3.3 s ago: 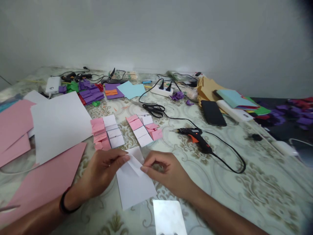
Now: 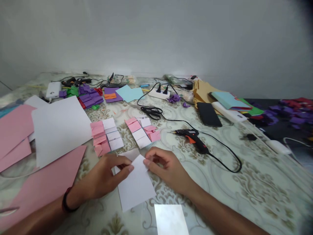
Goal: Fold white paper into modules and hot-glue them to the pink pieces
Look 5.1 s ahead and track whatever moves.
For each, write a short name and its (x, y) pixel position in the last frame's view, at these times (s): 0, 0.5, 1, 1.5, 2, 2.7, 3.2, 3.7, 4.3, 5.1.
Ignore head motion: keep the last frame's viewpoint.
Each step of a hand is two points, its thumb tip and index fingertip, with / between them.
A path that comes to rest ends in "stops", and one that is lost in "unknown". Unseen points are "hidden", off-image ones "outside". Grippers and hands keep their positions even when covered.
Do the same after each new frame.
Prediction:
folded white paper module: (136, 168) (136, 175) (137, 175) (134, 166) (143, 179) (126, 163) (124, 159) (119, 148) (124, 150) (123, 148)
left hand: (133, 165)/(131, 175) (132, 167)/(131, 175) (132, 164)/(129, 173) (125, 151)/(123, 160) (137, 177)/(139, 166) (126, 155)/(124, 155) (130, 158)/(127, 159) (124, 147)/(122, 152) (125, 149)/(125, 149) (126, 149)/(124, 144)
right hand: (142, 160)/(146, 164) (140, 172)/(144, 175) (139, 163)/(144, 170) (144, 169)/(135, 156) (142, 163)/(144, 169) (143, 173)/(130, 170) (130, 187)/(127, 182) (126, 156)/(134, 148) (130, 156)/(137, 159) (130, 155)/(135, 160)

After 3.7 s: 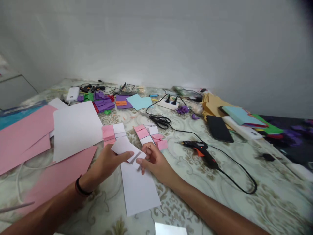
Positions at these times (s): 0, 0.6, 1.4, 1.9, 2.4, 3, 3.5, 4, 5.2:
folded white paper module: (129, 151) (133, 154) (133, 152) (138, 164) (135, 161) (136, 169) (137, 168) (136, 169) (135, 178)
left hand: (134, 152)/(131, 156) (135, 154)/(133, 153) (135, 153)/(133, 148) (138, 163)/(137, 158) (135, 154)/(132, 156) (136, 157)/(137, 152) (136, 157)/(136, 151) (137, 158)/(134, 163) (139, 170)/(131, 175)
right hand: (135, 160)/(142, 154) (138, 160)/(145, 165) (138, 160)/(142, 166) (138, 159)/(143, 164) (143, 158)/(144, 153) (142, 159)/(141, 153) (142, 158)/(140, 153) (142, 158)/(141, 153) (138, 163)/(142, 169)

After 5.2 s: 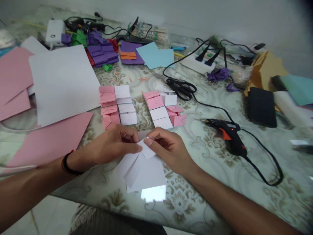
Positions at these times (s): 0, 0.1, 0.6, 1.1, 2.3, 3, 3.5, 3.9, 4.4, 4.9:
folded white paper module: (138, 157) (138, 157) (137, 155) (136, 153) (132, 148) (133, 149) (133, 150) (133, 158) (132, 166) (133, 160)
left hand: (144, 148)/(133, 152) (144, 147)/(135, 151) (145, 143)/(136, 153) (143, 140)/(133, 150) (138, 136)/(119, 140) (141, 138)/(126, 146) (142, 139)/(130, 148) (141, 145)/(122, 148) (145, 153)/(131, 158) (141, 145)/(129, 151)
right hand: (144, 139)/(148, 146) (144, 139)/(148, 146) (145, 139)/(149, 146) (144, 137)/(146, 142) (145, 135)/(147, 144) (144, 136)/(147, 149) (147, 137)/(148, 148) (146, 142)/(149, 150) (142, 146)/(148, 153) (144, 142)/(148, 145)

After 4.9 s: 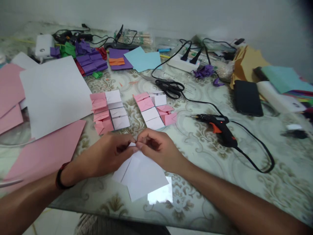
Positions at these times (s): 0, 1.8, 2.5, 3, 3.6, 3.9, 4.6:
folded white paper module: (128, 163) (132, 138) (128, 144) (131, 144) (130, 143) (130, 147) (130, 143)
left hand: (134, 147)/(123, 155) (126, 122)/(121, 126) (130, 144)/(126, 150) (135, 145)/(132, 150) (135, 141)/(133, 148) (133, 139)/(131, 147) (130, 135)/(127, 146)
right hand: (136, 144)/(140, 147) (137, 151)/(124, 143) (129, 160)/(135, 153) (130, 154)/(137, 135) (135, 138)/(142, 147) (134, 141)/(141, 149) (132, 143)/(141, 156)

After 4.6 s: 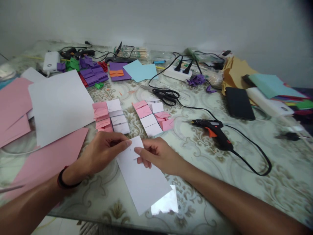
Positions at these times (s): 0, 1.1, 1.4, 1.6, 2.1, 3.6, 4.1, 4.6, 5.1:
folded white paper module: (131, 149) (130, 144) (130, 148) (130, 149) (135, 157) (135, 165) (118, 158) (133, 160) (134, 166)
left hand: (131, 141)/(128, 152) (130, 139)/(122, 151) (136, 144)/(131, 155) (136, 144)/(133, 156) (137, 149)/(133, 164) (137, 152)/(132, 161) (125, 139)/(117, 149) (135, 148)/(133, 155) (133, 155)/(134, 159)
right hand: (132, 149)/(142, 161) (138, 141)/(143, 152) (138, 143)/(143, 154) (139, 143)/(145, 157) (138, 147)/(152, 157) (137, 155)/(143, 156) (140, 152)/(145, 151) (137, 149)/(143, 151) (138, 158)/(142, 156)

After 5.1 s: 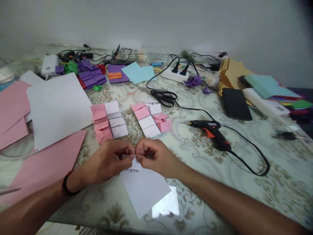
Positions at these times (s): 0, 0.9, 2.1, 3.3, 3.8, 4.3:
folded white paper module: (132, 168) (131, 166) (135, 167) (130, 143) stops
left hand: (132, 157)/(133, 161) (130, 156)/(132, 159) (127, 156)/(126, 158) (124, 132)/(121, 138) (130, 141)/(129, 137) (126, 143)/(130, 144)
right hand: (137, 160)/(140, 158) (136, 158)/(138, 157) (139, 159)/(139, 156) (139, 142)/(142, 142) (135, 144)/(140, 143) (137, 147)/(134, 135)

